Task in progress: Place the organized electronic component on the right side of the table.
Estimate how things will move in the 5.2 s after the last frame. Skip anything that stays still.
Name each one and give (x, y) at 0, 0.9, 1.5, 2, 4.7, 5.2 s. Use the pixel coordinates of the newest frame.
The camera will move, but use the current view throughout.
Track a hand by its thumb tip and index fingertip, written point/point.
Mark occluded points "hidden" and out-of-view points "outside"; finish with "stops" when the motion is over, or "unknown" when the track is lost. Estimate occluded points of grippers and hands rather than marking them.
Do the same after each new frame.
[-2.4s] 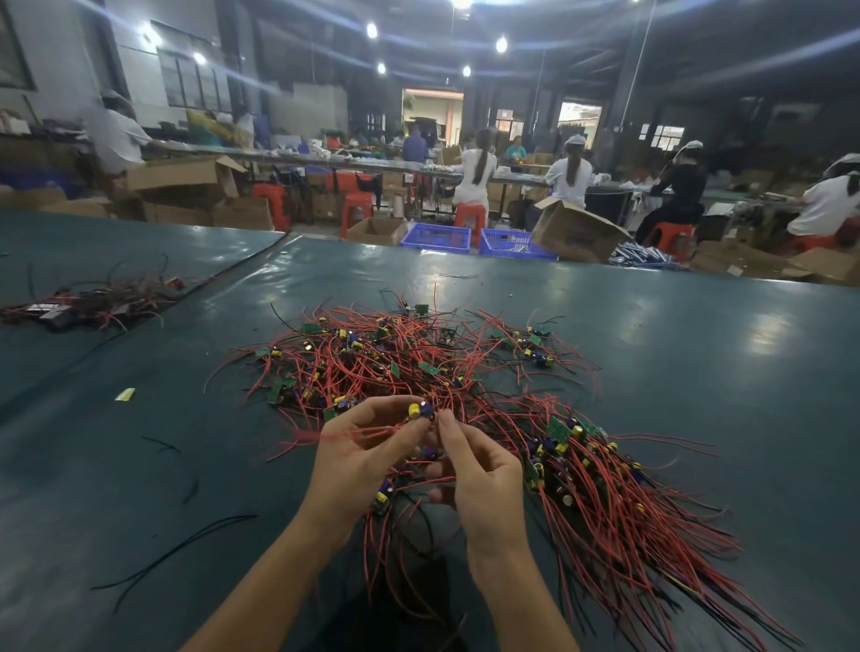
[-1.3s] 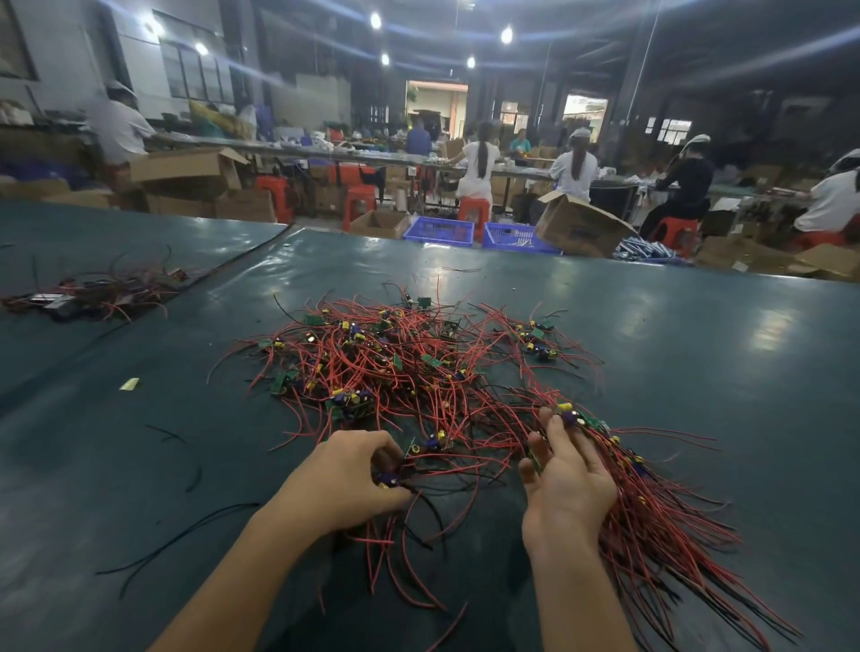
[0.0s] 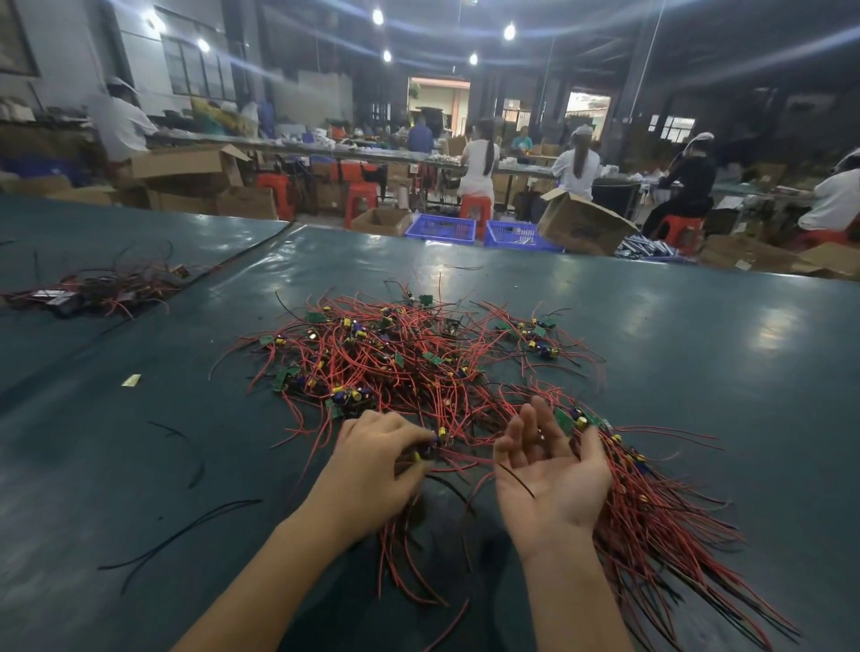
small circuit board with red and black wires: (423, 452) (488, 400) (433, 406) (399, 429) (430, 423) (399, 422)
left hand: (434, 457)/(440, 426) (493, 464)/(491, 465) (446, 404)/(430, 445) (440, 410)/(445, 442) (436, 405)/(442, 442) (437, 392)/(454, 427)
right hand: (582, 417)/(526, 398) (499, 401)/(478, 403) unknown

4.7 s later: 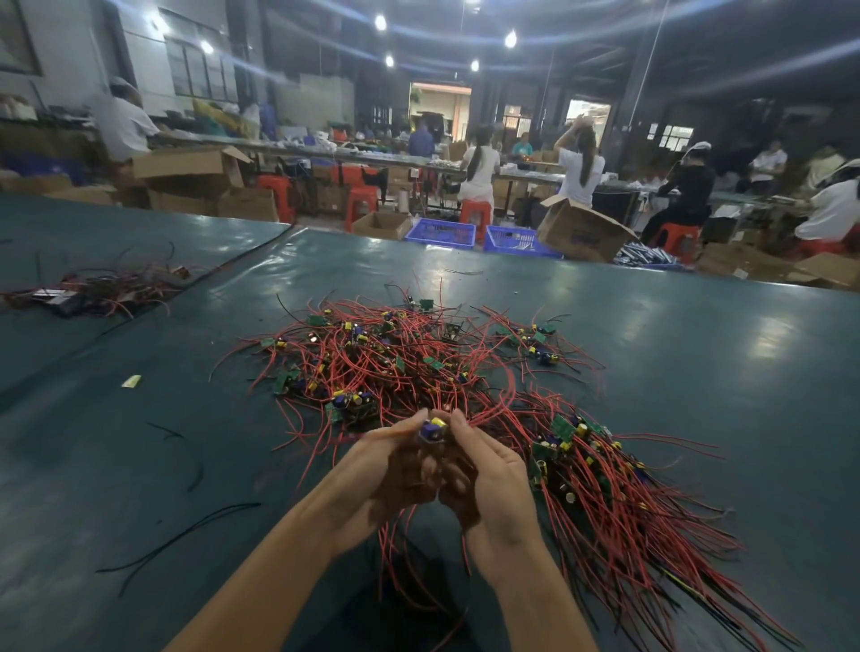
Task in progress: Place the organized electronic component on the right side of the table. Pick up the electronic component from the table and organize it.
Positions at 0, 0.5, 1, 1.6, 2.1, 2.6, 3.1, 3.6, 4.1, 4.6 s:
small circuit board with red and black wires: (433, 429) (401, 428) (388, 432) (398, 437) (368, 418) (491, 408) (516, 423) (543, 438) stops
small circuit board with red and black wires: hidden hidden hidden hidden hidden hidden (404, 442) (389, 436) (410, 421) (431, 405)
left hand: (438, 411)/(444, 448) (441, 398)/(457, 433) (426, 411)/(428, 434) (433, 429)/(429, 462) (413, 404)/(405, 442) (441, 420)/(418, 468) (422, 464)/(404, 425) (415, 430)/(418, 418) (417, 407)/(420, 393) (368, 375)/(408, 393)
right hand: (440, 420)/(418, 425) (431, 420)/(416, 417) (434, 422)/(415, 412) (504, 419)/(498, 400) (452, 405)/(429, 415) (532, 405)/(488, 420) (548, 429)/(544, 422) (459, 419)/(443, 427) (472, 408)/(458, 408) (487, 403)/(466, 411)

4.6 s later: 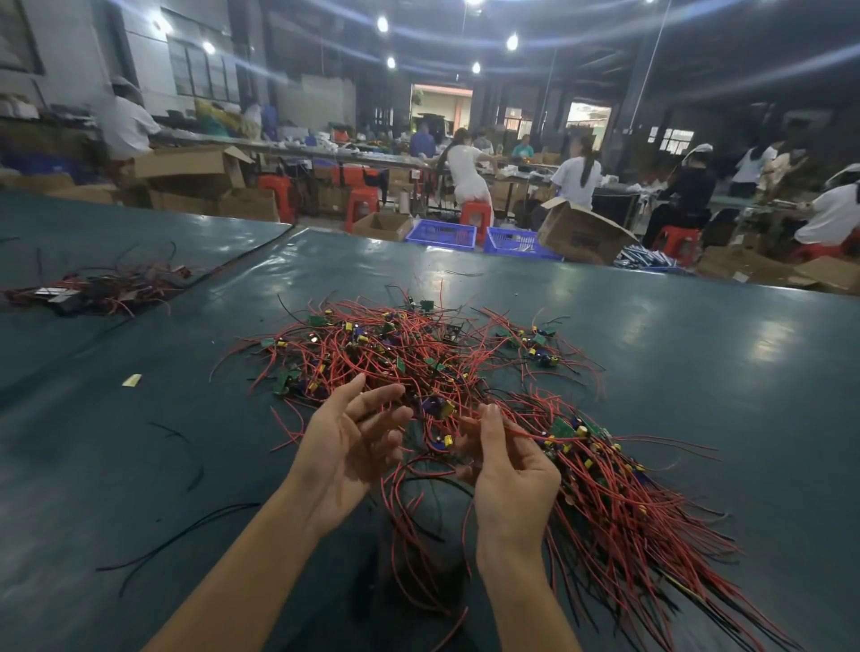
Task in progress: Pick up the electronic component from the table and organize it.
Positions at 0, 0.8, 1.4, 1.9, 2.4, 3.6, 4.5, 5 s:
small circuit board with red and black wires: (433, 406) (404, 397) (427, 426) (445, 450) (434, 435) (431, 442) (401, 439) (371, 422)
left hand: (370, 375)/(410, 394) (409, 391)/(420, 412) (427, 424)/(438, 419) (432, 436)/(443, 442) (427, 413)/(431, 422) (438, 422)/(451, 428) (438, 428)/(432, 461) (422, 423)/(393, 445)
right hand: (488, 405)/(467, 412) (474, 406)/(470, 402) (437, 419)/(436, 415) (445, 420)/(441, 432) (445, 411)/(438, 438) (425, 428)/(417, 419) (481, 418)/(479, 410) (491, 413)/(488, 406)

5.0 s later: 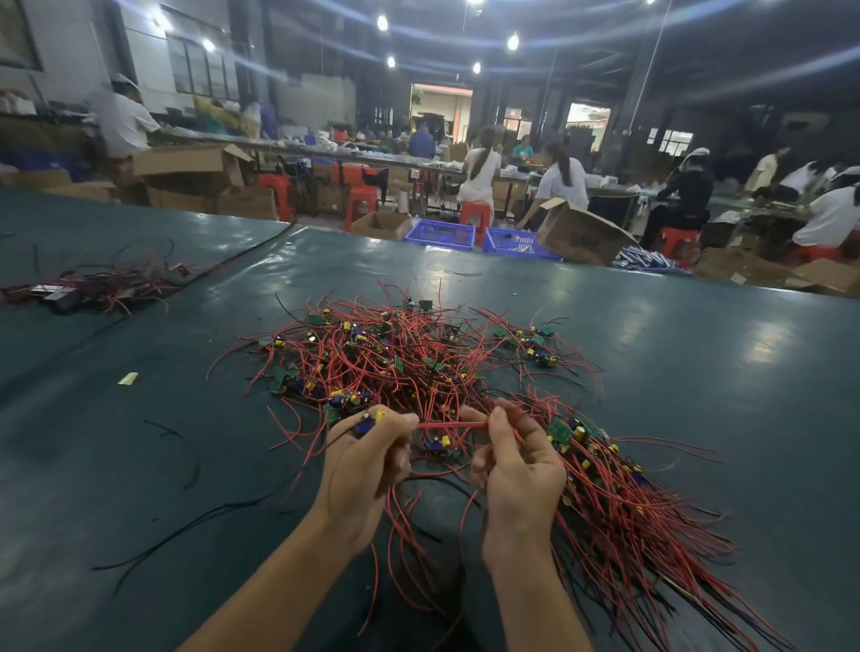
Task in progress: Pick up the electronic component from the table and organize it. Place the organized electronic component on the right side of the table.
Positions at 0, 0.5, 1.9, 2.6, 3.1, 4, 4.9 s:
small circuit board with red and black wires: (368, 422) (370, 423) (439, 425) (434, 432) (400, 439) stops
left hand: (419, 423)/(390, 445) (423, 419)/(390, 447) (416, 423)/(427, 457) (433, 419)/(443, 447) (429, 428)/(427, 464) (443, 451)/(425, 474) (441, 440)/(424, 461)
right hand: (489, 414)/(486, 406) (494, 424)/(498, 413) (447, 418)/(420, 412) (428, 427)/(413, 416) (434, 428)/(411, 420) (513, 427)/(501, 417) (477, 421)/(460, 416)

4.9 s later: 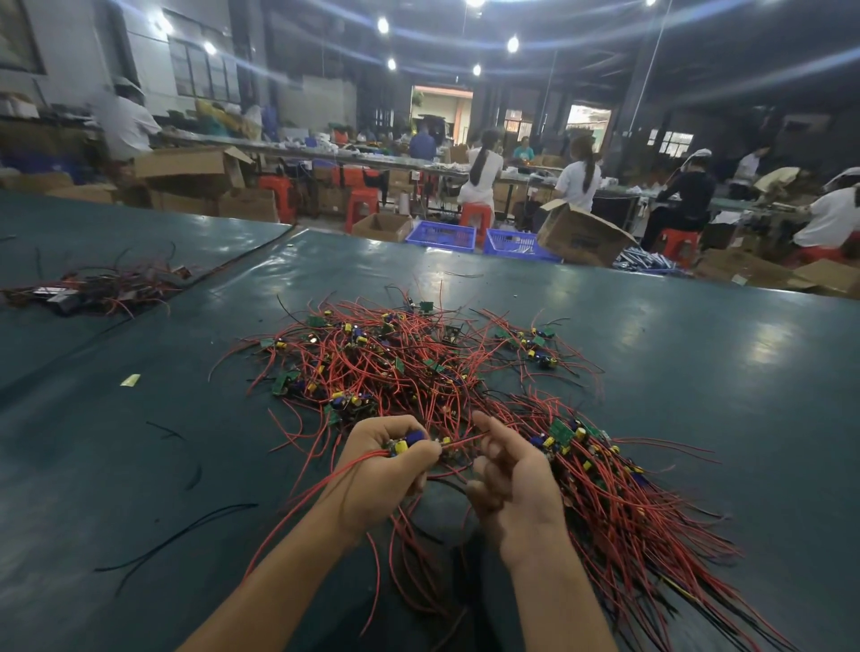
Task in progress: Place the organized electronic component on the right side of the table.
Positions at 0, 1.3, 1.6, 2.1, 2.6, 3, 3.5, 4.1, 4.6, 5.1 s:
small circuit board with red and black wires: (407, 441) (417, 427) (476, 398) (582, 388) (535, 446) stops
small circuit board with red and black wires: (442, 442) (442, 442) (442, 442) (442, 442) (447, 446) (446, 457) (431, 420) (419, 408) (433, 430) (429, 449)
left hand: (442, 441)/(425, 462) (425, 440)/(430, 396) (445, 448)/(451, 382) (449, 450)/(452, 421) (404, 457)/(413, 424) (399, 445)/(411, 426) (418, 411)/(436, 411) (407, 408)/(418, 393) (421, 425)/(420, 425) (437, 429)/(412, 438)
right hand: (478, 423)/(461, 417) (415, 424)/(413, 419) (478, 406)/(470, 402) (586, 392)/(605, 370) (437, 439)/(437, 410) (436, 447)/(444, 414) (431, 430)/(433, 387) (470, 435)/(484, 417) (440, 423)/(436, 426) (438, 426)/(423, 433)

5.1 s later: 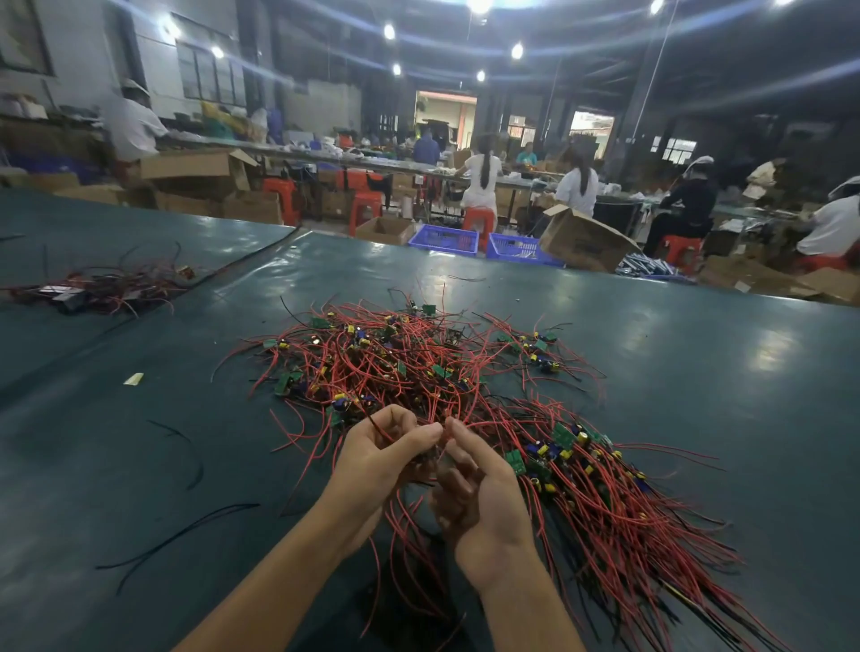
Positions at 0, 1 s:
small circuit board with red and black wires: (433, 450) (418, 459)
left hand: (440, 430)/(414, 440) (443, 451)/(418, 471)
right hand: (441, 428)/(426, 434) (507, 411)/(508, 405)

